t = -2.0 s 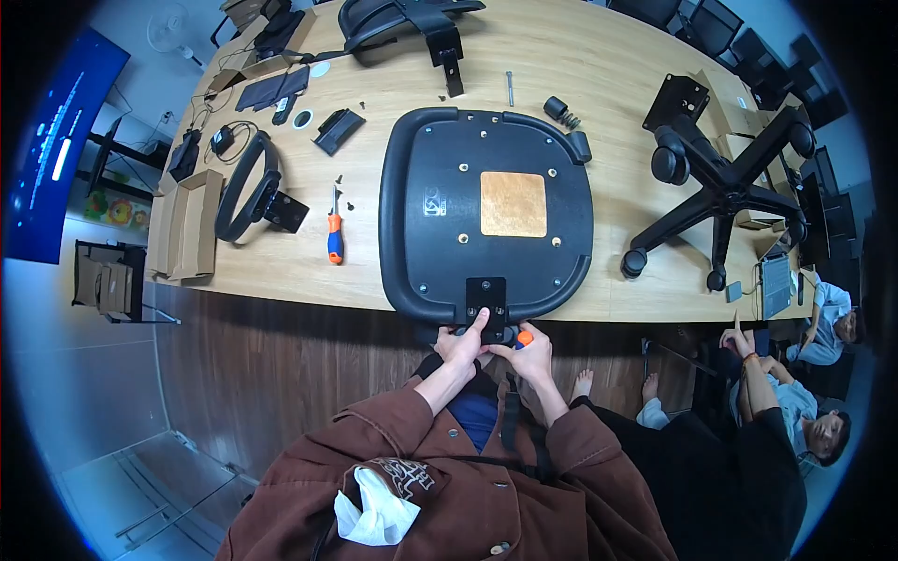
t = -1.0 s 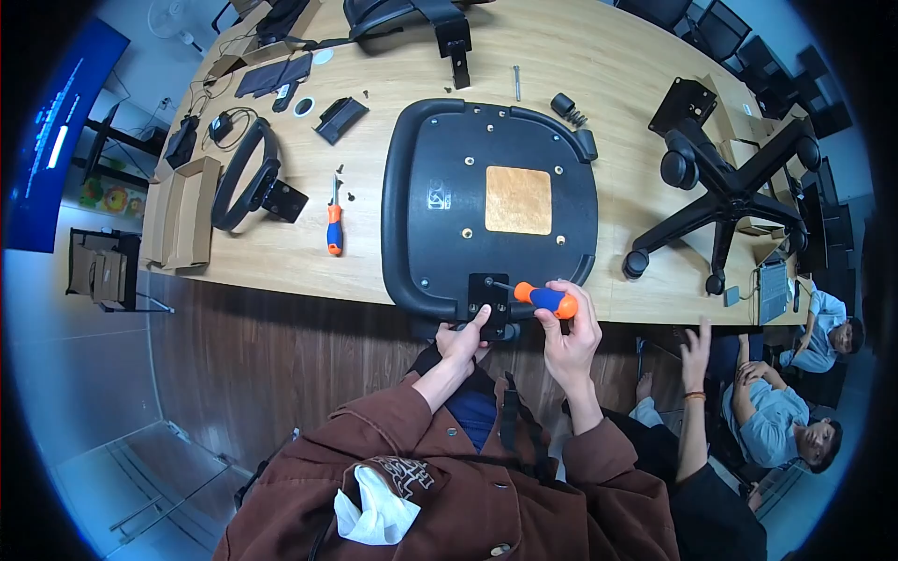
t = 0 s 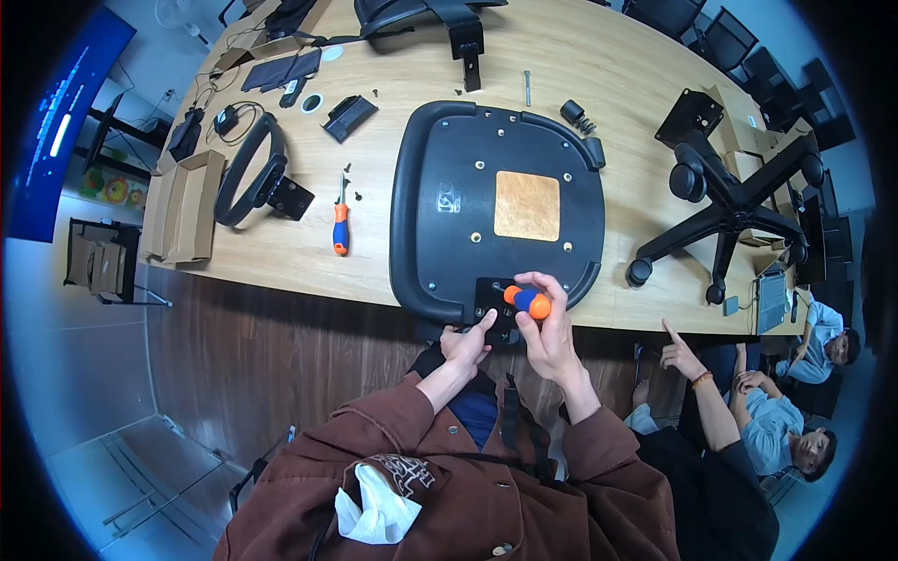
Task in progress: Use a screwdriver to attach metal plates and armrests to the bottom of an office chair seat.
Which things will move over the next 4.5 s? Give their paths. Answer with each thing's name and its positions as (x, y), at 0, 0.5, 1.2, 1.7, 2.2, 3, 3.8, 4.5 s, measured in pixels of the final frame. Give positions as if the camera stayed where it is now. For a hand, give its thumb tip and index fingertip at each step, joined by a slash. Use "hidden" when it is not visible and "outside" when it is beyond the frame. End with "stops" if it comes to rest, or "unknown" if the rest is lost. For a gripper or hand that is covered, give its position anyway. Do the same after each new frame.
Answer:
right hand: (516, 312)/(534, 278) (487, 299)/(530, 300) (508, 297)/(537, 272) (506, 302)/(535, 290) (517, 304)/(544, 284) (513, 306)/(541, 281) (506, 305)/(521, 293) (504, 301)/(541, 286)

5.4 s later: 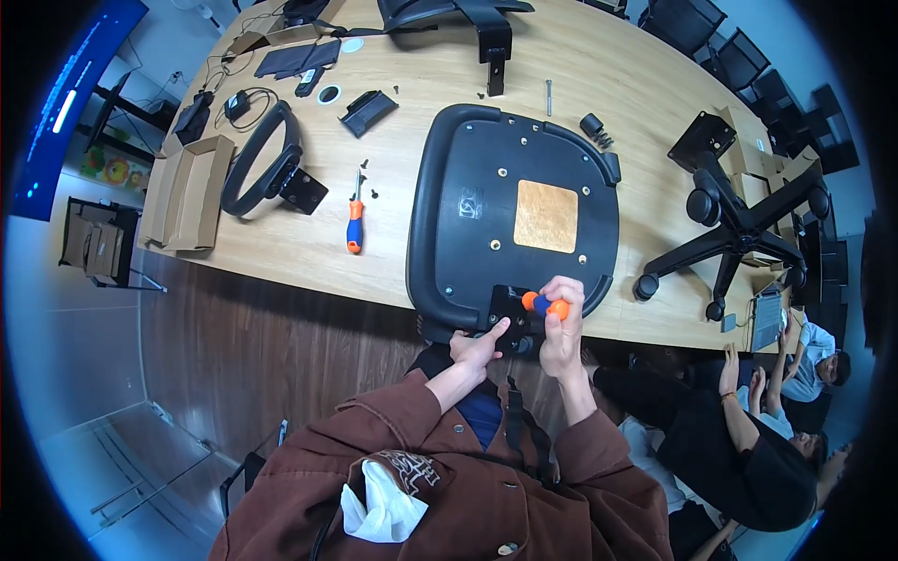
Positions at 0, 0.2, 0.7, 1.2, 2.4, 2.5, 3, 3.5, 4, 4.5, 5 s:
left hand: (505, 320)/(483, 328) (506, 320)/(483, 328) (504, 320)/(482, 327) (505, 318)/(484, 327) (505, 322)/(483, 330) (504, 322)/(483, 330) (501, 324)/(483, 330) (500, 334)/(452, 334) (518, 339)/(448, 295) stops
right hand: (538, 308)/(548, 292) (543, 309)/(548, 290) (523, 308)/(553, 306) (528, 326)/(546, 302) (528, 305)/(548, 305) (534, 304)/(551, 304) (516, 288)/(528, 313) (525, 281)/(538, 310) (524, 279)/(537, 307) (521, 281)/(533, 306) (517, 291)/(527, 306)

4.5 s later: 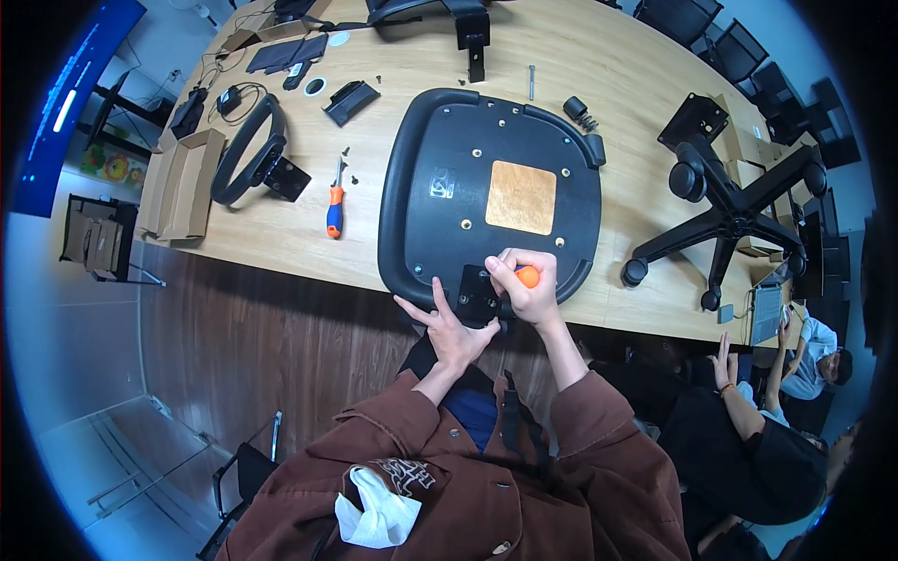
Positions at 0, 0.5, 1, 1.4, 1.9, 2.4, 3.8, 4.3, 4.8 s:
orange and blue screwdriver: (525, 276) (518, 278) (512, 278) (499, 284) (496, 295) (504, 290) (503, 331) (501, 331) (524, 366)
left hand: (493, 319)/(431, 275) (491, 320)/(427, 274) (409, 254)/(388, 263) (417, 263)/(402, 271) (419, 263)/(396, 273) (421, 264)/(398, 272) (412, 256)/(400, 266) (413, 257)/(399, 268) (447, 305)/(427, 315)
right hand: (490, 259)/(504, 286) (486, 270)/(498, 286) (489, 251)/(489, 285) (540, 271)/(507, 290) (497, 319)/(505, 297) (513, 306)/(517, 303) (479, 337)/(508, 325) (481, 339)/(508, 324) (513, 352)/(522, 354)

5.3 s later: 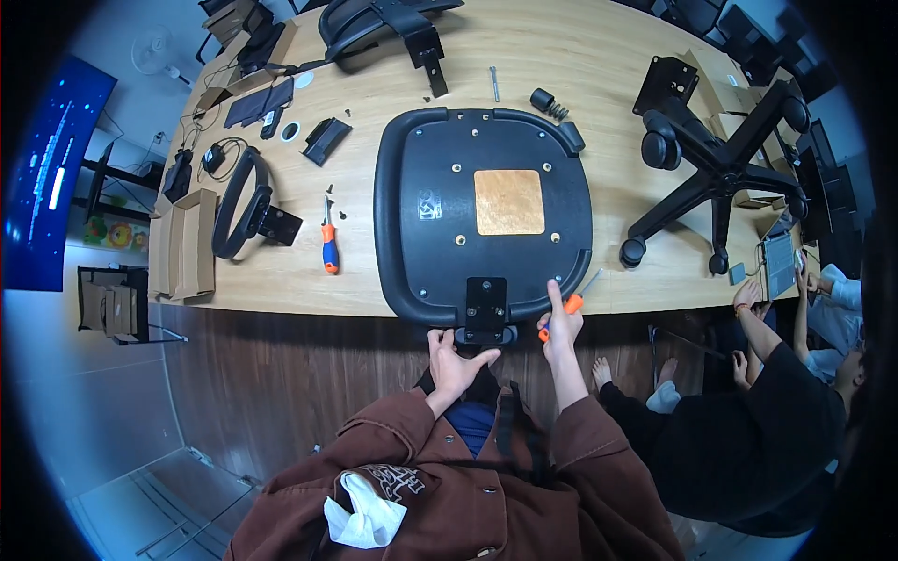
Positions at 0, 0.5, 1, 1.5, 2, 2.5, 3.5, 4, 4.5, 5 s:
orange and blue screwdriver: (571, 304) (573, 303) (572, 301) (597, 282) (527, 206) (533, 225) (495, 271) (535, 305) (548, 332) (545, 346)
small black screw: (342, 215) (342, 215) (342, 215) (342, 215) hidden hidden (433, 234) (477, 269) (501, 304) (509, 320)
left hand: (492, 346)/(461, 332) (483, 343)/(465, 330) (485, 341)/(464, 333) (425, 287)/(402, 290) (349, 217)/(342, 214) (350, 212)/(345, 220) (429, 234)/(438, 232) (471, 266)/(479, 268) (494, 298)/(501, 302) (503, 315)/(512, 318)
right hand: (554, 286)/(558, 299) (548, 285)/(556, 295) (549, 282)/(556, 295) (576, 264)/(584, 278) (524, 219)/(534, 208) (530, 242)/(542, 228) (504, 289)/(511, 270) (547, 321)/(552, 303) (562, 350)/(562, 330) (560, 362)/(557, 344)

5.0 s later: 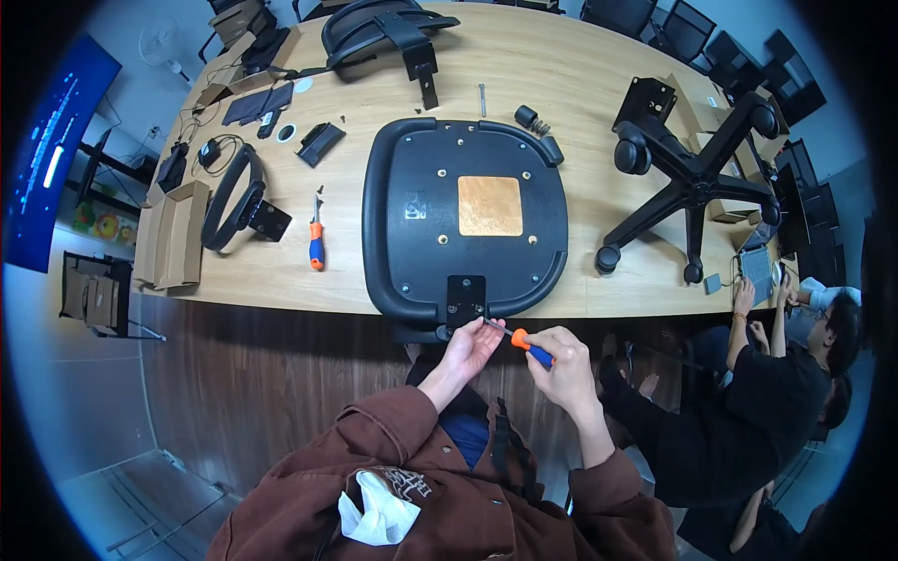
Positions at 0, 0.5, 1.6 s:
orange and blue screwdriver: (521, 339) (523, 333) (500, 318)
right hand: (535, 355)/(532, 336) (537, 350)/(535, 332) (511, 330)/(503, 315)

